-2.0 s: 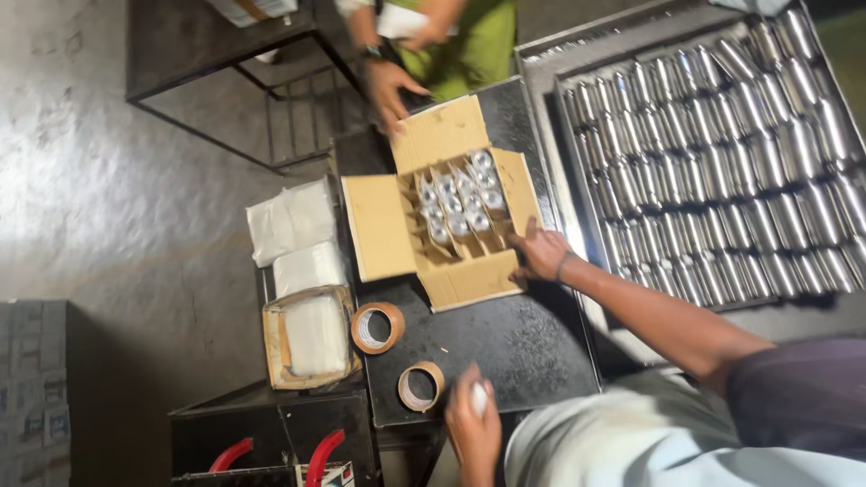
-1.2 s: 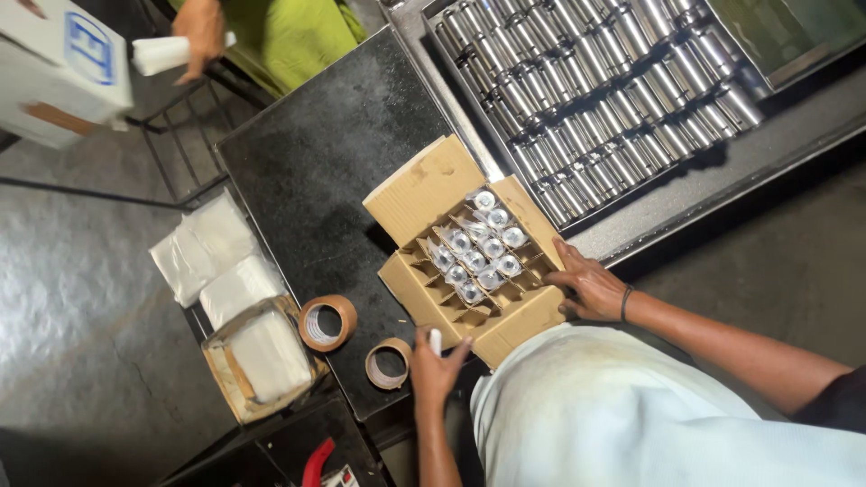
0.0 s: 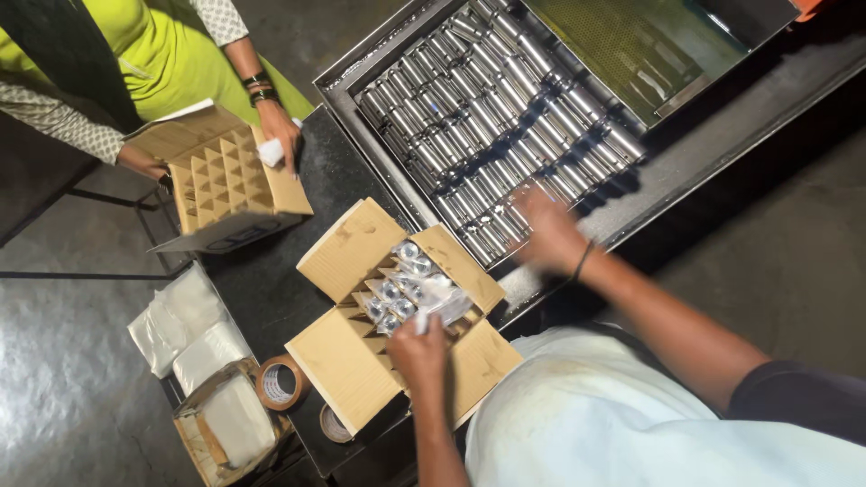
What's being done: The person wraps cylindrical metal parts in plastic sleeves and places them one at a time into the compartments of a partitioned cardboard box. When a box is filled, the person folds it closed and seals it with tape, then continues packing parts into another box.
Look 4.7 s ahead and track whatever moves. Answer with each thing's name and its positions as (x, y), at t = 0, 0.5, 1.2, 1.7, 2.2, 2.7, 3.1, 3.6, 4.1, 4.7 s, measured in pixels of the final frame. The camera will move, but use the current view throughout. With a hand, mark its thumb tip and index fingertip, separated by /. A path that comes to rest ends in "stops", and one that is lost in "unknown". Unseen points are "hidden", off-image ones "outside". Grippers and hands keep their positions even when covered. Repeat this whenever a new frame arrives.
bundle of plastic sleeves: (422, 325) (434, 311) (420, 393) (418, 400) (445, 327) (458, 287) (420, 312) (458, 314) (430, 410) (440, 345)
steel cylinder: hidden (508, 245) (470, 341) (424, 348) stops
steel cylinder: hidden hidden hidden hidden hidden hidden (584, 125) (476, 291) (419, 354) (421, 354)
clear plastic sleeve: (444, 300) (458, 271) (444, 353) (424, 348) stops
clear plastic sleeve: hidden hidden hidden hidden hidden (483, 282) (443, 289) (441, 290) (419, 355) (421, 354)
left hand: (439, 313)/(435, 321) (443, 295)/(442, 297) (402, 352)/(411, 353) (403, 371)/(397, 348) (429, 304)/(428, 286) (475, 282)/(477, 286) (433, 299)/(435, 311) (457, 307)/(460, 297) (401, 396)/(405, 382) (443, 304)/(443, 307)
right hand: (512, 250)/(517, 197) (522, 223)/(518, 240) (478, 347)/(461, 335) (447, 356)/(423, 318) (449, 296)/(450, 289) (493, 292)/(488, 263) (553, 149)/(577, 125) (488, 293)/(484, 283) (445, 363)/(406, 351) (472, 296)/(475, 283)

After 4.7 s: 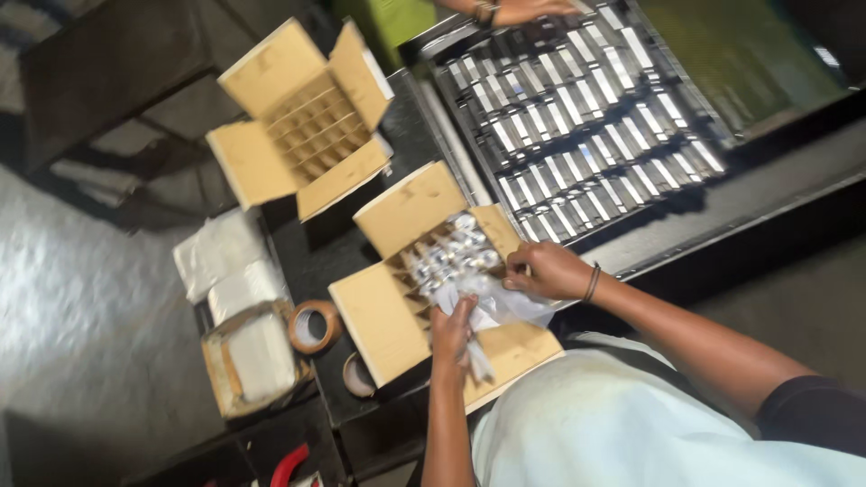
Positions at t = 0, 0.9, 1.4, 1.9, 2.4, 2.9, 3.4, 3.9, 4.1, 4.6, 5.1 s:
bundle of plastic sleeves: (463, 331) (489, 301) (476, 338) (463, 326) (476, 345) (449, 368) (486, 330) (506, 302) (483, 303) (511, 297) (484, 304)
steel cylinder: hidden (525, 290) (482, 293) (496, 345) (479, 299) (515, 299) hidden hidden hidden hidden hidden
steel cylinder: hidden hidden hidden hidden hidden hidden hidden hidden (672, 194) (548, 285) (537, 307)
clear plastic sleeve: (507, 302) (492, 272) (443, 293) (494, 348) (445, 292) (501, 297) hidden hidden hidden hidden hidden
clear plastic sleeve: hidden hidden hidden hidden hidden hidden hidden (541, 290) (508, 281) (527, 256) (541, 311)
left hand: (473, 293)/(472, 296) (498, 295)/(500, 291) (481, 337)/(479, 320) (475, 315)/(482, 326) (483, 340)/(482, 327) (429, 331)/(437, 333) (479, 316)/(473, 298) (526, 303)/(518, 300) (497, 296)/(488, 301) (522, 296)/(524, 293) (499, 299)/(505, 306)
right hand: (505, 290)/(510, 277) (540, 295)/(533, 279) (504, 296)/(503, 291) (516, 347)/(490, 323) (494, 302)/(487, 295) (512, 318)/(507, 292) (502, 322)/(499, 304) (549, 297)/(536, 258) (635, 210)/(666, 180) (569, 292)/(575, 282) (554, 315)/(534, 295)

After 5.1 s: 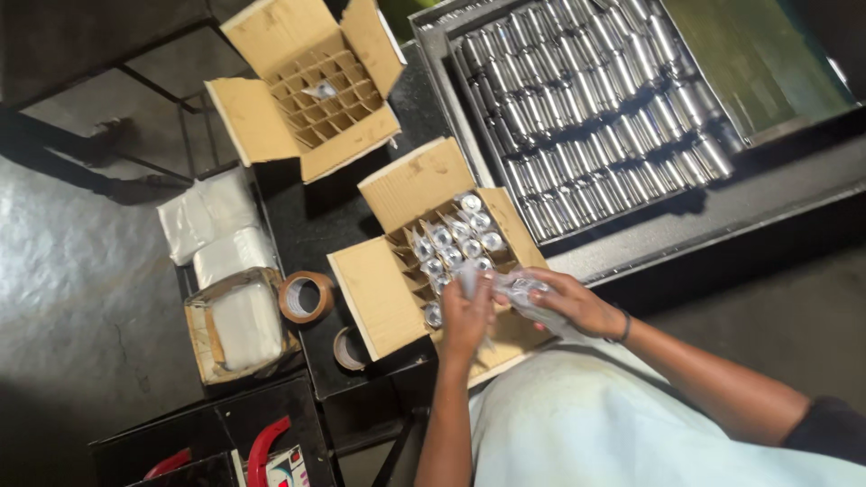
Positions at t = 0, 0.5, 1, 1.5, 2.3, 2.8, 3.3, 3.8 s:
bundle of plastic sleeves: (468, 284) (455, 321) hidden hidden hidden hidden hidden hidden
steel cylinder: (521, 291) (502, 283) stops
steel cylinder: hidden hidden hidden (700, 165) (452, 295) (439, 283) (467, 297) (472, 302)
clear plastic sleeve: (525, 295) (503, 286) stops
clear plastic sleeve: hidden hidden (505, 280) (495, 278) (442, 298) (439, 283) (467, 297) (472, 302)
left hand: (484, 280)/(489, 288) (449, 295)/(453, 289) (496, 275)/(493, 284) (483, 276)/(485, 286) (399, 323)/(416, 328) (345, 353)/(354, 355) (255, 300)/(251, 305) (267, 308)/(270, 313)
right hand: (537, 300)/(519, 280) (516, 304)/(499, 260) (524, 288)/(519, 258) (687, 168)/(722, 164) (449, 295)/(437, 281) (445, 290)/(424, 279) (457, 300)/(453, 284) (464, 304)/(461, 291)

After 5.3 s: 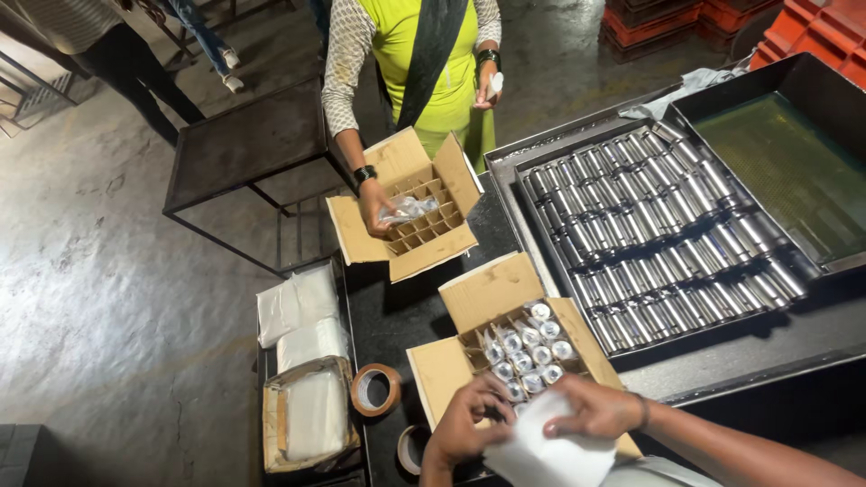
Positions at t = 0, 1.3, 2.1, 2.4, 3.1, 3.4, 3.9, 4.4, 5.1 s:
thick bundle of plastic sleeves: (548, 444) (603, 430) (579, 378) (563, 378) (552, 384) (572, 382) (574, 390) (578, 400) (593, 426)
left hand: (512, 429)/(516, 403) (562, 450)/(542, 402) (523, 396)/(529, 363) (565, 387)/(564, 378) (519, 358)/(517, 341) (552, 350)/(564, 342) (593, 375)/(594, 371) (615, 393)/(616, 397) (617, 433)/(610, 454)
right hand: (545, 432)/(533, 420) (646, 429)/(605, 389) (615, 398)/(596, 389) (599, 420)/(581, 371) (605, 411)/(597, 401) (576, 394)/(564, 361) (587, 403)/(567, 379) (579, 402)/(560, 386) (588, 435)/(573, 420)

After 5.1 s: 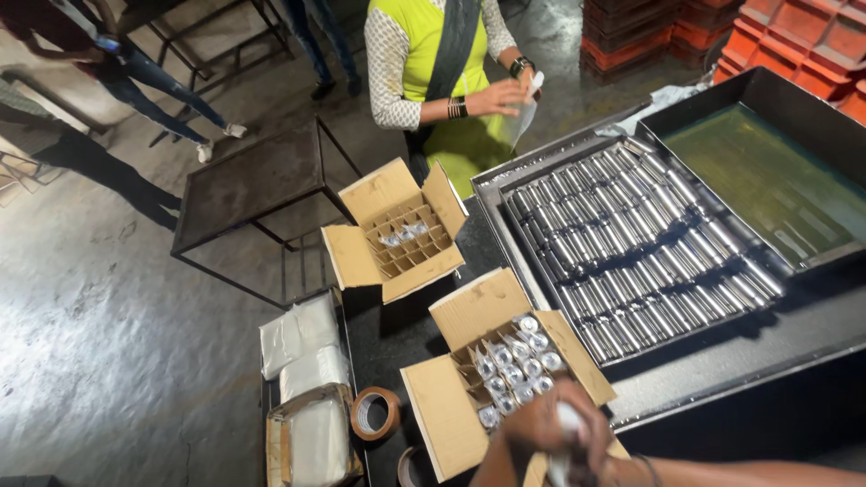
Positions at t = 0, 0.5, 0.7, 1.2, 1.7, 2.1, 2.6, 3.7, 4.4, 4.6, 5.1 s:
thick bundle of plastic sleeves: (568, 430) (587, 448) (525, 375) (514, 382) (504, 394) (494, 410) (528, 402) (560, 372) (534, 398) (541, 394) (558, 424)
steel cylinder: hidden hidden hidden hidden hidden hidden hidden hidden (704, 293) (681, 288) (580, 390)
clear plastic sleeve: hidden hidden hidden hidden hidden hidden hidden (597, 406) (572, 383) (579, 372) (581, 398)
left hand: (589, 435)/(585, 457) (609, 445)/(617, 451) (523, 337)/(532, 343) (555, 388)/(549, 377) (485, 371)/(484, 372) (504, 397)/(495, 391) (436, 401)/(441, 385) (578, 379)/(567, 371) (555, 391)/(540, 388) (563, 386)/(553, 385) (552, 384)/(555, 380)
right hand: (566, 441)/(551, 427) (588, 459)/(568, 426) (540, 414)/(523, 390) (540, 399)/(531, 394) (530, 410)/(536, 404) (529, 428)/(529, 417) (546, 424)/(538, 415) (606, 390)/(608, 374) (674, 294)/(696, 271) (649, 292)/(672, 308) (590, 382)/(579, 390)

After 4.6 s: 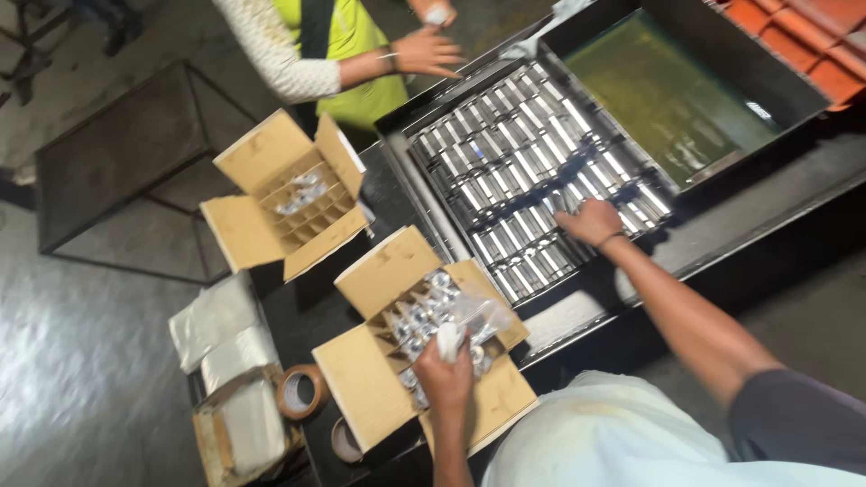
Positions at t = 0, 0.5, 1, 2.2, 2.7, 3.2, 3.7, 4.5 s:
thick bundle of plastic sleeves: (448, 342) (468, 366) (458, 406) (465, 320) (445, 338) (483, 335) (463, 396) (474, 372)
steel cylinder: (579, 212) (485, 331) (498, 343) (495, 344) (495, 344) hidden hidden hidden
steel cylinder: hidden hidden hidden hidden (632, 155) (476, 322) (491, 325) hidden
clear plastic sleeve: (480, 317) (486, 340) (498, 345) (495, 344) (495, 344) hidden hidden hidden
clear plastic sleeve: hidden hidden hidden (499, 329) (470, 322) (452, 327) (489, 327) hidden
left hand: (468, 332)/(460, 331) (460, 330)/(463, 325) (443, 368)/(442, 366) (481, 321)/(475, 319) (460, 332)/(454, 332) (492, 332)/(491, 323) (444, 358)/(444, 360) (455, 347)/(454, 332)
right hand: (552, 220)/(574, 232) (494, 322)/(487, 329) (505, 358)/(488, 339) (512, 319)/(509, 297) (597, 167)/(632, 139) (496, 329)/(481, 310) (498, 337)/(491, 323) (474, 323)/(482, 324)

